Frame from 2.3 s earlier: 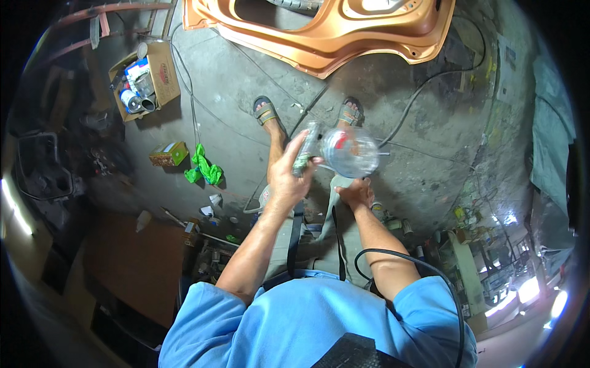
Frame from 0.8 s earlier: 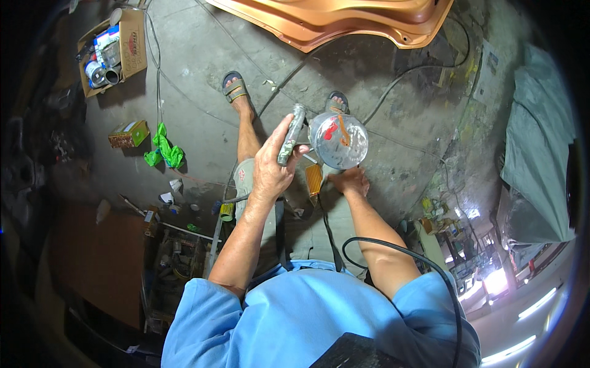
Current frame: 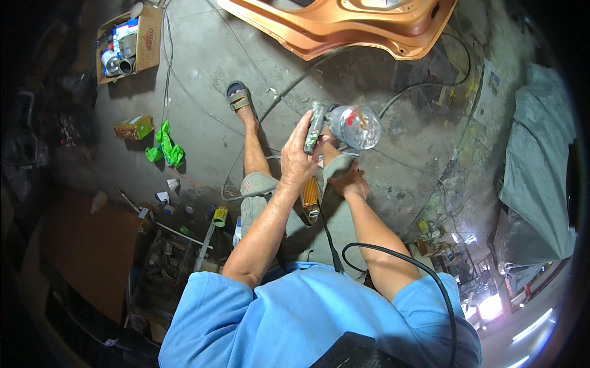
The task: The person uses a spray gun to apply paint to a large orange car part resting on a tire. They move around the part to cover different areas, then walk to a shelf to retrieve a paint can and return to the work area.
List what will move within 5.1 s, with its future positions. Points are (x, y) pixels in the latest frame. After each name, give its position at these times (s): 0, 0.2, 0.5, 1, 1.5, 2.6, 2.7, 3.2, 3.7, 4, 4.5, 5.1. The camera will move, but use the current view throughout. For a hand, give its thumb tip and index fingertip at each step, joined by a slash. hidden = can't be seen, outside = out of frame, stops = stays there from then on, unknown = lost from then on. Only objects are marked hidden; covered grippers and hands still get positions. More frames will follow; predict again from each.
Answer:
metal spray gun with paint cup: (336, 127) (326, 133) (394, 135) (317, 132) (167, 75) (171, 24) (169, 22) (130, 22) outside (155, 30) (229, 51) (224, 22)
black air hose: (392, 99) (395, 106) (296, 187) (391, 115) (251, 146) (128, 130) (128, 130) (124, 118) (128, 97) (133, 105) (138, 115) (188, 125)
left hand: (326, 140)/(308, 114) (323, 144)/(299, 123) (381, 143)/(365, 114) (312, 147)/(292, 120) (159, 87)/(156, 79) (170, 38)/(151, 32) (168, 36)/(150, 29) (121, 37)/(121, 27) (116, 4)/(120, 2) (145, 38)/(149, 25) (213, 61)/(210, 38) (215, 35)/(215, 40)
right hand: (331, 181)/(359, 162) (336, 182)/(361, 164) (338, 181)/(364, 163) (337, 179)/(360, 159) (322, 176)/(350, 159) (194, 202)/(208, 171) (193, 200)/(207, 170) (187, 193)/(200, 166) (180, 187)/(192, 161) (178, 185)/(191, 160) (185, 190)/(195, 163) (247, 168)/(263, 145)

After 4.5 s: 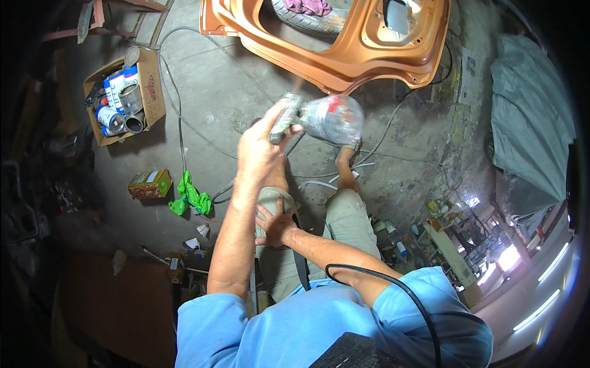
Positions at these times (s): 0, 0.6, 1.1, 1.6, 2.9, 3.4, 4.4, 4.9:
metal spray gun with paint cup: (313, 119) (306, 88) (356, 50) (368, 45) (419, 143) (400, 91) (478, 130) (488, 58)
black air hose: (219, 194) (299, 199) (330, 191) (355, 180) (464, 147) (410, 125) (494, 151) (491, 106)
left hand: (296, 129)/(286, 103) (307, 107)/(296, 107) (358, 65)/(344, 80) (368, 60)/(358, 72) (422, 160)/(404, 166) (410, 109)/(392, 114) (486, 139)/(477, 135) (495, 66)/(490, 72)
right hand: (258, 244)/(255, 215) (309, 208)/(314, 183) (344, 214)/(356, 197) (347, 213)/(358, 195) (425, 219)/(420, 220) (470, 179)/(463, 175) (519, 58)/(514, 54) (516, 53)/(511, 49)

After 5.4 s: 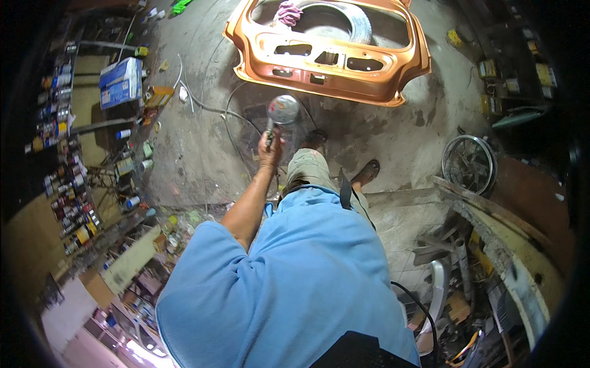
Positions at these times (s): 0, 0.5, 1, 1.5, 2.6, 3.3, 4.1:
metal spray gun with paint cup: (280, 118) (353, 137) (299, 118) (364, 128) (391, 124) (404, 133) (450, 117)
black air hose: (235, 115) (278, 151) (276, 143) (279, 145) (339, 149) (369, 150) (437, 137)
left hand: (276, 129)/(278, 139) (350, 149)/(346, 158) (304, 132)/(305, 140) (359, 138)/(355, 147) (394, 137)/(385, 144) (408, 142)/(404, 148) (459, 124)/(455, 125)
right hand: (362, 265)/(366, 263) (452, 227)/(447, 235) (420, 250)/(415, 256) (428, 237)/(424, 242) (476, 207)/(473, 209) (500, 159)/(498, 159) (506, 74)/(503, 73)

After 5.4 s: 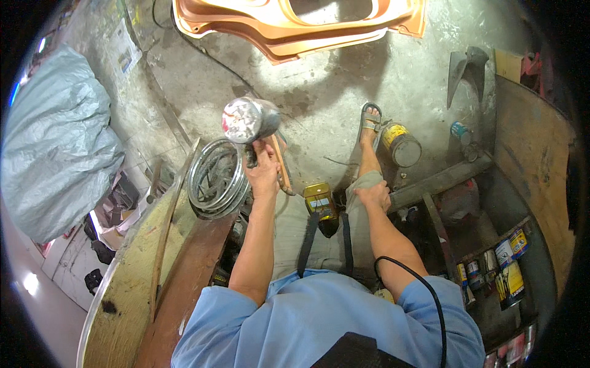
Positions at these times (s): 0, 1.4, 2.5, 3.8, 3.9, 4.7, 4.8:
metal spray gun with paint cup: (251, 129) (203, 83) (314, 65) (389, 80) (376, 83) (211, 100) (215, 102)
black air hose: (230, 72) (252, 96) (337, 169) (343, 80) (336, 80) (273, 103) (270, 104)
left hand: (253, 142)/(264, 145) (204, 98)/(213, 108) (318, 82)/(322, 98) (390, 97)/(388, 105) (375, 99)/(375, 106) (206, 112)/(217, 119) (209, 114)/(216, 119)
right hand: (357, 191)/(383, 185) (355, 189)/(380, 184) (361, 188)/(382, 184) (368, 188)/(391, 185) (368, 188)/(391, 184) (356, 184)/(381, 178) (355, 184)/(381, 178)

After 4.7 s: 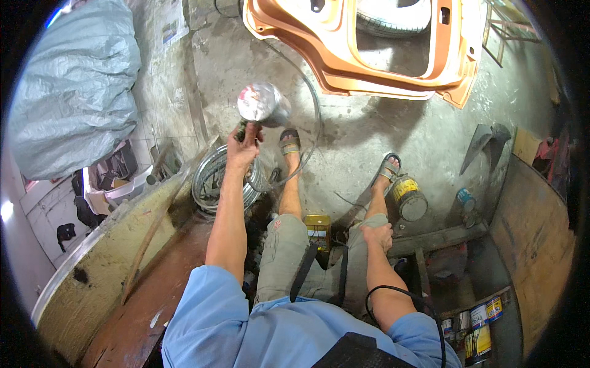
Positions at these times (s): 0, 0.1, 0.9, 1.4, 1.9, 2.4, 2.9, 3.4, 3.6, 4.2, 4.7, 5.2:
metal spray gun with paint cup: (259, 109) (262, 112) (322, 104) (436, 143) (485, 74) (435, 40) (419, 11) outside hidden (419, 11) hidden outside
black air hose: (318, 133) (315, 133) (330, 155) (352, 211) (379, 165) (338, 155) (337, 146) (364, 86) (389, 65) (374, 155) (421, 105) (423, 150)
left hand: (252, 120)/(258, 129) (254, 122)/(256, 129) (316, 115)/(313, 123) (434, 154)/(426, 165) (483, 87)/(466, 93) (431, 42)/(421, 55) (413, 13)/(400, 24) outside unknown
right hand: (364, 228)/(387, 228) (363, 228)/(387, 228) (360, 228)/(385, 228) (357, 220)/(361, 215) (383, 180)/(383, 185) (364, 180)/(363, 175) (364, 161)/(367, 157) (391, 125)/(395, 134) (403, 119)/(407, 120) (396, 177)/(399, 195) (448, 152)/(448, 154) (453, 173)/(452, 169)

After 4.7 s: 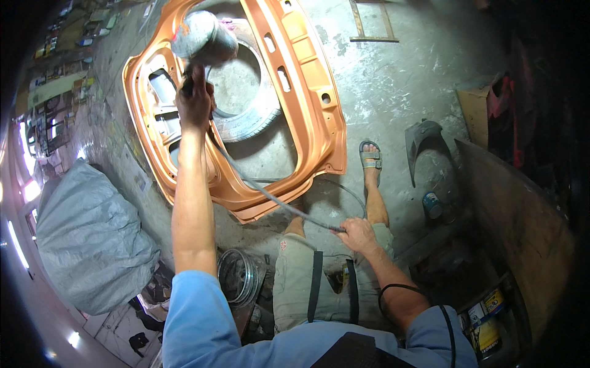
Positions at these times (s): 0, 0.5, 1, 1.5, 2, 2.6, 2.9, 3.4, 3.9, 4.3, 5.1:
metal spray gun with paint cup: (200, 49) (239, 95) (236, 91) outside outside (346, 160) (356, 215) (389, 174) (387, 203) (369, 236) (387, 182)
black air hose: (295, 211) (317, 241) (318, 228) (313, 160) (314, 160) (332, 262) (354, 271) (355, 178) (404, 178) (400, 184) (424, 128)
left hand: (199, 70)/(210, 84) (239, 117)/(243, 128) (236, 111)/(242, 124) outside/(238, 3) outside (338, 172)/(324, 153) (342, 229)/(320, 197) (391, 194)/(392, 198) (399, 216)/(404, 209) (387, 234)/(397, 231) (404, 174)/(415, 178)
right hand: (336, 234)/(343, 230) (359, 238)/(360, 232) (363, 222)/(362, 213) (365, 209)/(366, 198) (368, 207)/(369, 198) (377, 223)/(375, 214) (425, 174)/(431, 164) unknown

